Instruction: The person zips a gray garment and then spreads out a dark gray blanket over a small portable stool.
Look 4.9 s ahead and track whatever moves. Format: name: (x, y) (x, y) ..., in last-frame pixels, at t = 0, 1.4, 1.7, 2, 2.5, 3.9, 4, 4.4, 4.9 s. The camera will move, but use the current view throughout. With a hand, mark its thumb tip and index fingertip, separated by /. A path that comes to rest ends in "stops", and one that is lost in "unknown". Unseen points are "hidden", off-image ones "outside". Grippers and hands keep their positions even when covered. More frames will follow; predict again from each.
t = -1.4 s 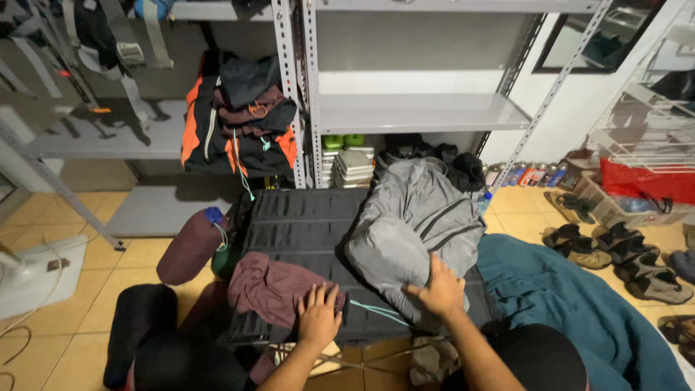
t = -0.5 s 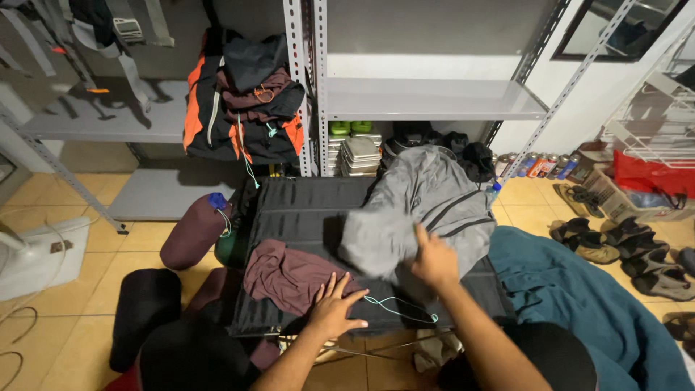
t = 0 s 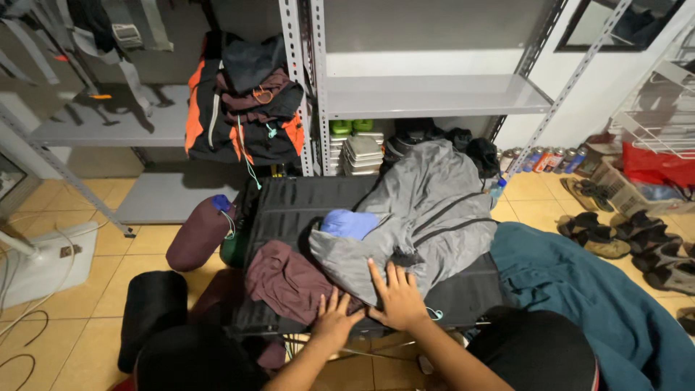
gray zippered garment: (410, 223) (387, 226) (388, 230) (393, 221) (384, 221) (378, 221) (378, 221) (385, 229) (407, 206)
empty maroon drawstring sack: (287, 281) (287, 281) (287, 281) (287, 281) (287, 281) (287, 281) (251, 248) (253, 240) (364, 223)
left hand: (356, 325)/(374, 314) (327, 287)/(279, 261) (313, 291)/(305, 262) (304, 252)/(300, 223) (311, 275)/(302, 247) (273, 264)/(258, 252) (275, 286)/(259, 255) (258, 249)/(259, 253) (340, 231)/(339, 206)
right hand: (367, 317)/(370, 265) (354, 325)/(340, 314) (396, 290)/(387, 250) (412, 284)/(414, 274) (392, 292)/(394, 279) (381, 272)/(385, 264) (385, 269)/(389, 256) (358, 307)/(354, 268) (362, 281)/(377, 232)

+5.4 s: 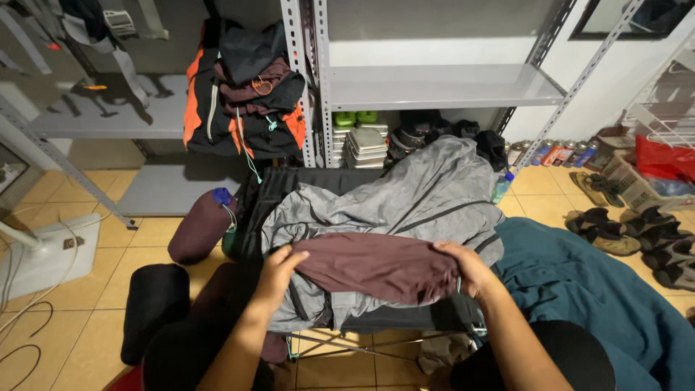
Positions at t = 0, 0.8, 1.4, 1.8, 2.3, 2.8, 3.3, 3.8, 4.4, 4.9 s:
empty maroon drawstring sack: (375, 267) (345, 263) (345, 264) (328, 261) (332, 262) (331, 262) (332, 262) (362, 263) (362, 266) (366, 274)
left hand: (311, 254)/(300, 249) (297, 252)/(290, 245) (330, 259)/(331, 252) (405, 287)/(405, 263) (418, 288)/(411, 275) (417, 282)/(410, 269) (389, 309)/(390, 262) (308, 266)/(286, 266) (298, 256)/(290, 256) (331, 275)/(318, 260)
right hand: (435, 250)/(433, 250) (416, 279)/(416, 256) (390, 285)/(389, 269) (407, 280)/(403, 264) (420, 272)/(417, 265) (418, 264)/(415, 261) (426, 273)/(426, 260) (426, 267)/(423, 266) (433, 279)/(437, 278) (433, 272)/(439, 266)

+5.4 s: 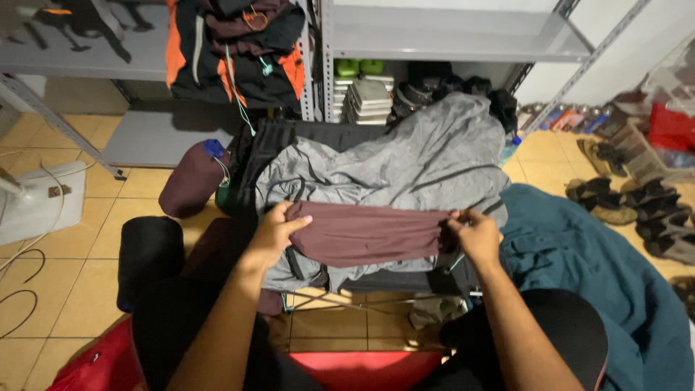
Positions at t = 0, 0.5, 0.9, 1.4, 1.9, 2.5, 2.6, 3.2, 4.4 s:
empty maroon drawstring sack: (367, 234) (371, 235) (364, 238) (363, 233) (367, 233) (375, 235) (378, 235) (382, 238) (377, 262)
left hand: (315, 223)/(307, 214) (316, 228)/(313, 233) (307, 210)/(303, 209) (288, 206)/(288, 195) (306, 226)/(302, 208) (369, 229)/(372, 221) (368, 230)/(373, 222) (360, 240)/(349, 219) (366, 288)/(362, 252)
right hand: (448, 227)/(455, 221) (458, 218)/(456, 209) (449, 234)/(450, 224) (438, 234)/(436, 229) (441, 238)/(439, 217) (357, 255)/(378, 215) (371, 255)/(383, 215) (418, 239)/(419, 216) (403, 259)/(401, 233)

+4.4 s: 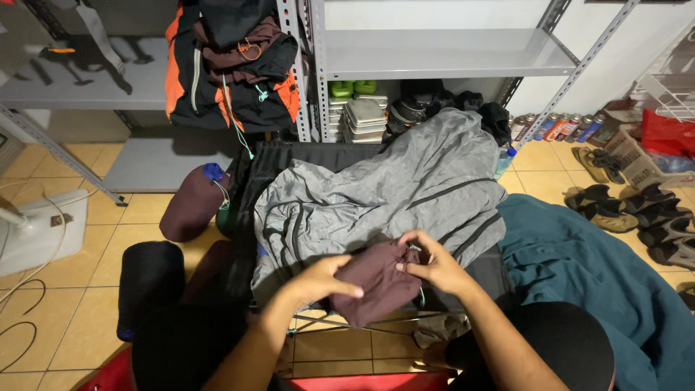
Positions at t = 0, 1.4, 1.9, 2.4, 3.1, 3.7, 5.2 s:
empty maroon drawstring sack: (377, 280) (246, 18) hidden hidden (245, 18) stops
left hand: (367, 306)/(362, 270) (250, 12)/outside unknown
right hand: (403, 276)/(399, 249) (419, 273)/(419, 253) (420, 280)/(416, 262) (419, 265)/(420, 252) (401, 267)/(405, 254) (375, 291)/(381, 280) (358, 260)/(374, 225)

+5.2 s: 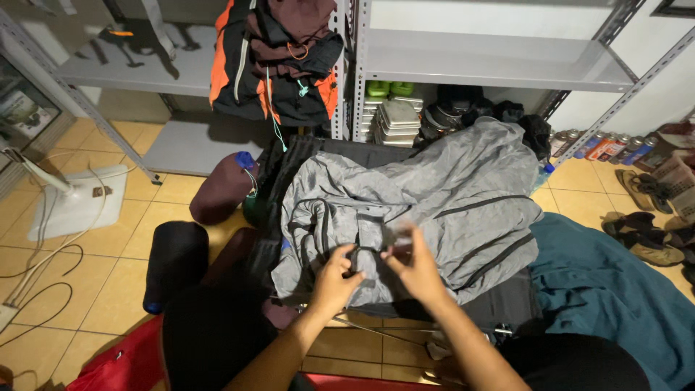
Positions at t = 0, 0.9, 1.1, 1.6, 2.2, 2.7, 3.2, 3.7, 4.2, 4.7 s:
left hand: (366, 282)/(353, 254) (352, 265)/(350, 266) (341, 263)/(343, 258) (355, 274)/(355, 272) (342, 286)/(325, 282) (357, 288)/(354, 284) (356, 278)/(357, 269) (354, 277)/(355, 272) (356, 279)/(351, 266) (356, 280)/(355, 276)
right hand: (382, 263)/(401, 229) (395, 257)/(389, 259) (406, 254)/(405, 258) (369, 277)/(369, 271) (362, 286)/(363, 281) (364, 279)/(369, 281) (368, 274)/(366, 275) (369, 275)/(371, 279) (380, 264)/(381, 268) (368, 278)/(366, 280)

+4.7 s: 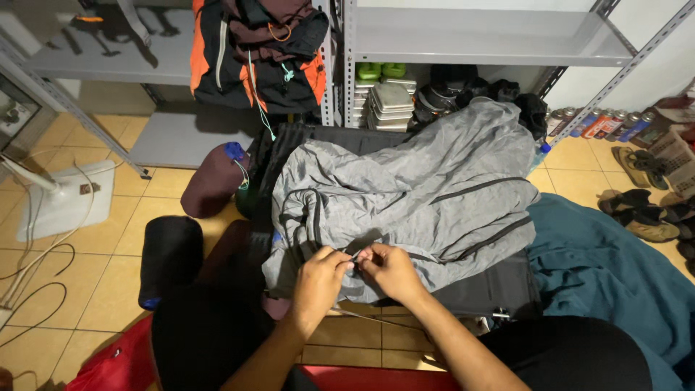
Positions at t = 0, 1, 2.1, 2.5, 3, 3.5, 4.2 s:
left hand: (352, 270)/(351, 265) (310, 255)/(299, 234) (346, 272)/(348, 250) (344, 268)/(352, 258) (340, 266)/(346, 260) (358, 268)/(353, 258) (351, 272)/(339, 277)
right hand: (364, 267)/(362, 269) (379, 259)/(375, 250) (363, 262)/(361, 253) (367, 260)/(363, 256) (364, 269)/(362, 251) (360, 265)/(364, 263) (363, 281)/(371, 277)

